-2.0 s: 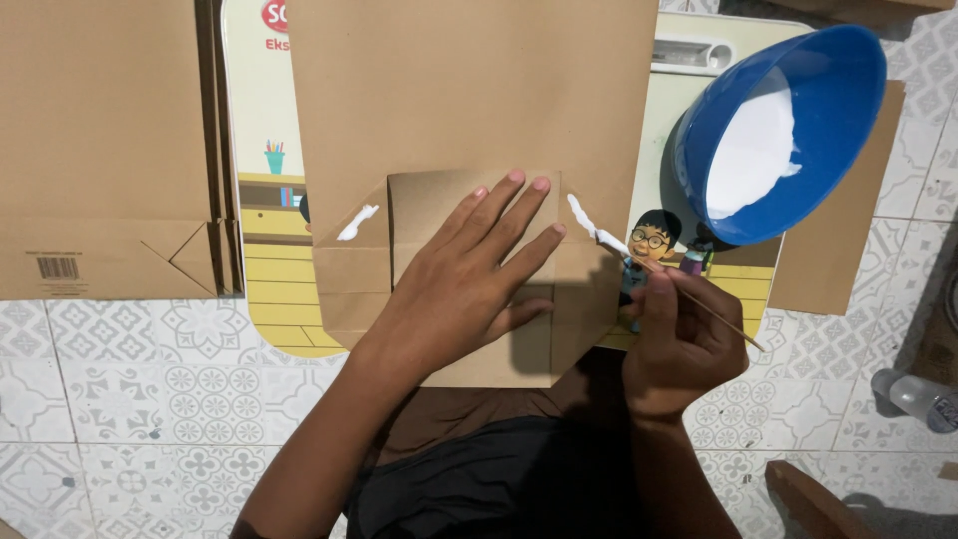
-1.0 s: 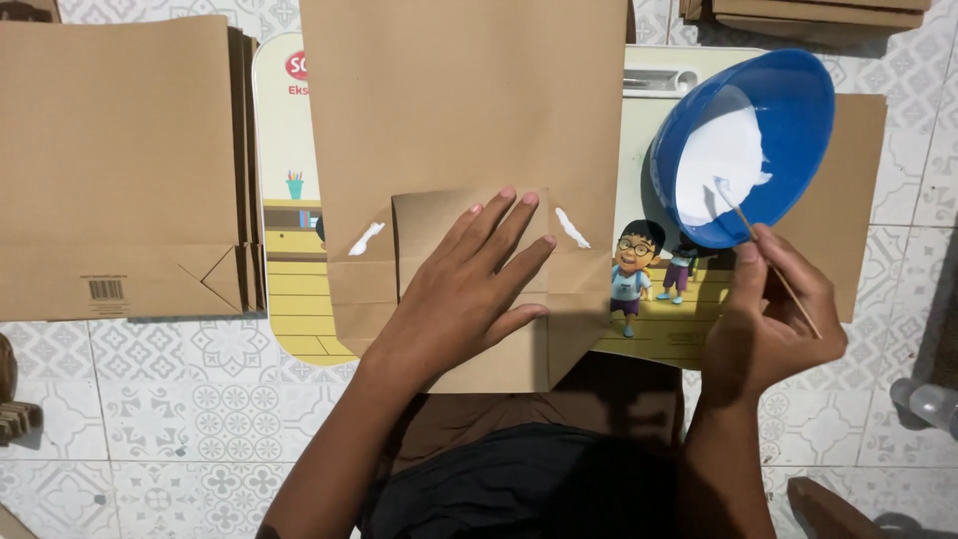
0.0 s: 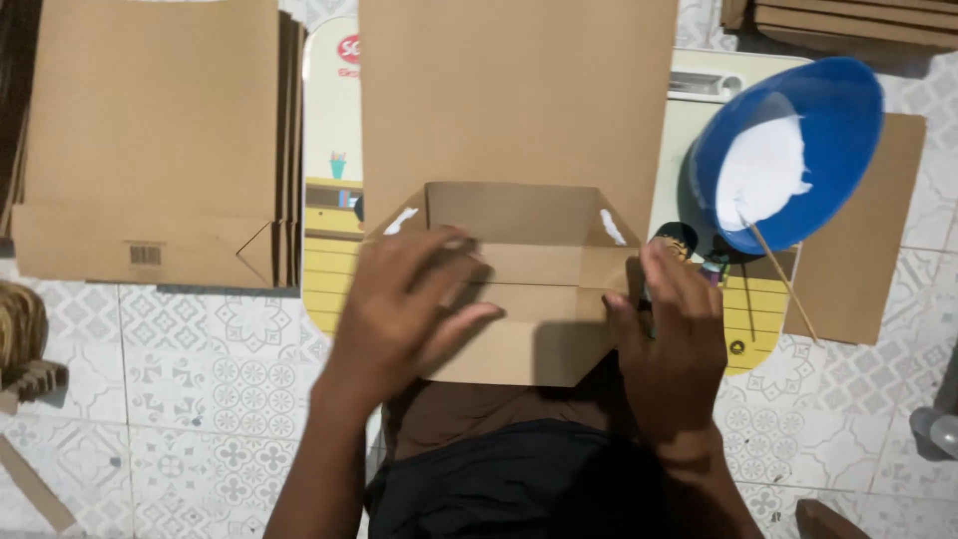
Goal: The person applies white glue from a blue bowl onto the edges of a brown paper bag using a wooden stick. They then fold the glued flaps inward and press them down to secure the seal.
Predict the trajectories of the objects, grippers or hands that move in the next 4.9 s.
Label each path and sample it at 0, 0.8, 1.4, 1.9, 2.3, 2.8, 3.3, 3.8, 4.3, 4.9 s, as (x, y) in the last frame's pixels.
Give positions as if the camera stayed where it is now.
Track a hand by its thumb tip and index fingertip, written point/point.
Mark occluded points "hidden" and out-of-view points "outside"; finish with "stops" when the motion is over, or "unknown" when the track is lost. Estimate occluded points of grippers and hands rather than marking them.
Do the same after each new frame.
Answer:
left hand: (493, 302)/(476, 257) (395, 259)/(379, 212) (395, 258)/(375, 221) (393, 257)/(375, 222) (393, 255)/(373, 228) (373, 263)/(372, 235) (414, 292)/(411, 235) (448, 315)/(437, 241) (457, 339)/(427, 258) (431, 310)/(400, 233)
right hand: (610, 289)/(649, 254) (594, 262)/(618, 195) (602, 269)/(617, 217) (605, 281)/(621, 212) (596, 296)/(607, 249) (552, 338)/(562, 262) (549, 327)/(550, 262) stops

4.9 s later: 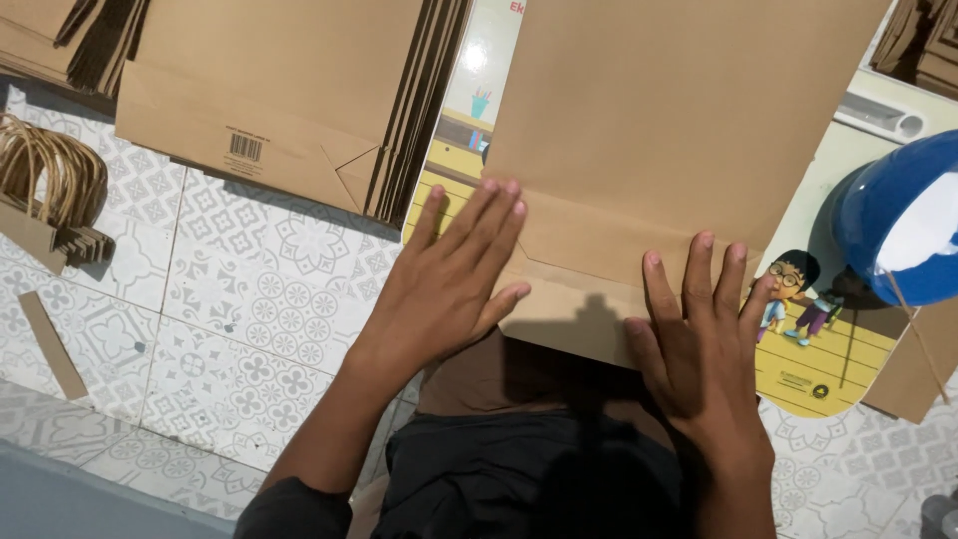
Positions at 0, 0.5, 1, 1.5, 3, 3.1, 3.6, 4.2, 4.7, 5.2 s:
brown paper bag: (654, 171) (650, 174) (645, 175) (640, 176) stops
left hand: (530, 284)/(516, 197) (524, 303)/(532, 238) (572, 274)/(580, 213) (609, 283)/(647, 217) (652, 320)/(681, 235) (638, 329)/(682, 235) (647, 317)/(695, 259) (648, 334)/(697, 274) (657, 346)/(684, 283) (659, 351)/(655, 276)
right hand: (630, 323)/(651, 260) (628, 322)/(651, 258) (624, 322)/(650, 257) (623, 320)/(647, 257) (639, 314)/(706, 257) (629, 322)/(701, 268) (653, 320)/(719, 265) (661, 317)/(725, 259) (661, 316)/(725, 259) (642, 337)/(692, 280)

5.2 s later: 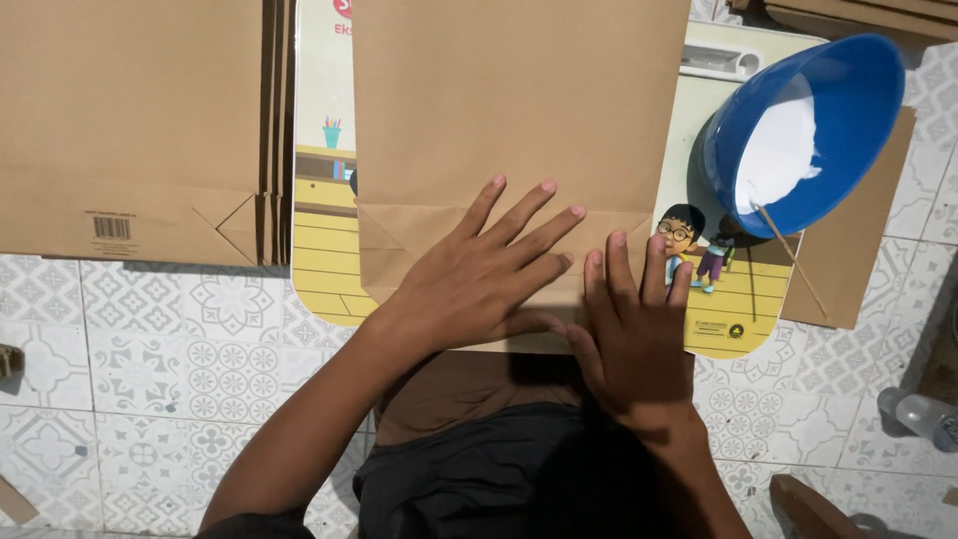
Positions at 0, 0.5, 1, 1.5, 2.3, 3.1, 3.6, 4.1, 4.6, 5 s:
left hand: (567, 333)/(551, 260) (568, 327)/(597, 234) (581, 316)/(602, 233) (552, 319)/(553, 220) (505, 307)/(459, 201) (477, 295)/(407, 190) (447, 312)/(396, 192) (445, 309)/(391, 193) (453, 311)/(413, 209) (456, 312)/(410, 207)
right hand: (560, 320)/(592, 256) (586, 321)/(576, 273) (549, 308)/(616, 224) (556, 296)/(621, 220) (498, 332)/(549, 229) (499, 301)/(573, 213) (402, 336)/(420, 234) (409, 349)/(429, 252) (418, 346)/(435, 252) (446, 317)/(491, 218)

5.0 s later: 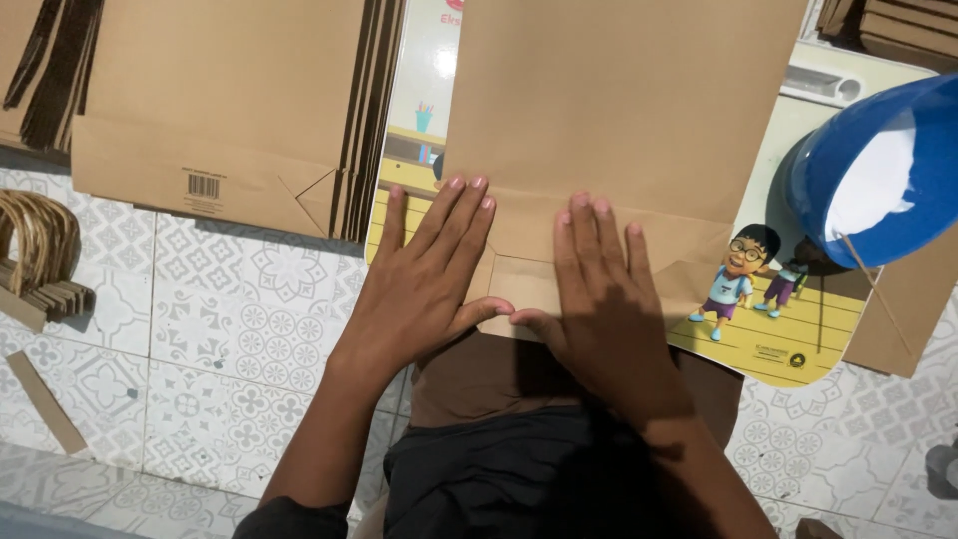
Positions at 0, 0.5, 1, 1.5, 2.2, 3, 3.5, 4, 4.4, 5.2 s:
left hand: (519, 307)/(487, 196) (548, 282)/(531, 186) (608, 287)/(628, 214) (626, 280)/(606, 184) (645, 315)/(677, 245) (628, 326)/(657, 236) (629, 320)/(653, 226) (604, 314)/(571, 192) (459, 243)/(443, 158) (460, 245)/(476, 175)
right hand: (507, 311)/(566, 216) (541, 302)/(610, 209) (594, 296)/(677, 216) (560, 351)/(625, 264) (626, 302)/(699, 229) (615, 333)/(674, 246) (633, 301)/(712, 229) (598, 341)/(628, 275) (516, 298)/(534, 218) (462, 307)/(478, 222)

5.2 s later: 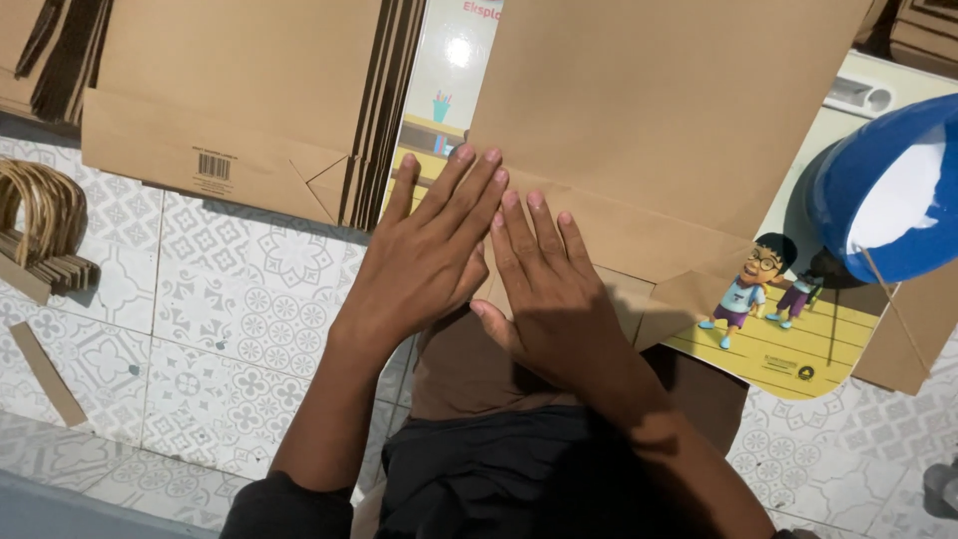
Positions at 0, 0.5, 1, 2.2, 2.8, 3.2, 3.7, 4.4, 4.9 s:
wooden glue stick: (894, 305) (894, 305) (894, 305) (894, 305) (894, 305) (892, 303) outside outside outside
brown paper bag: (639, 165) (632, 164) (627, 173) (627, 164) (633, 155) (636, 156) (629, 152) stops
left hand: (478, 240)/(499, 170) (526, 258)/(529, 182) (563, 267)/(524, 179) (617, 292)/(630, 204) (626, 273)/(631, 170) (541, 229)/(543, 146) (539, 232)/(552, 172) (541, 235)/(539, 176) (541, 231)/(540, 178)
right hand: (477, 303)/(498, 218) (521, 286)/(566, 205) (647, 279)/(714, 215) (667, 288)/(737, 228) (900, 380)/outside (876, 316)/(913, 302) outside outside outside

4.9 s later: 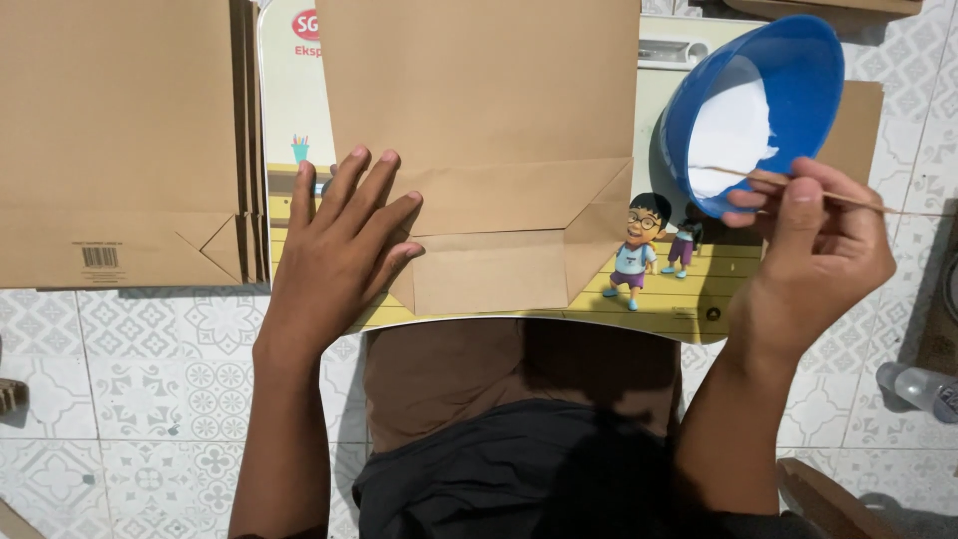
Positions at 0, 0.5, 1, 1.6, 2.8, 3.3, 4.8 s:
wooden glue stick: (801, 189) (823, 193) (790, 186) (817, 192) (767, 257) (546, 339) (524, 335)
brown paper bag: (482, 151) (486, 153) (487, 154) (489, 155) (501, 175) (502, 181) (504, 185)
left hand: (423, 245)/(411, 196) (397, 249)/(416, 196) (401, 247)/(416, 193) (408, 249)/(414, 203) (414, 253)/(421, 207) stops
right hand: (802, 172)/(806, 164) (843, 197)/(852, 193) (788, 174)/(793, 174) (839, 187)/(833, 179) (809, 284)/(787, 276) (539, 341)/(564, 336) (515, 337)/(538, 332)

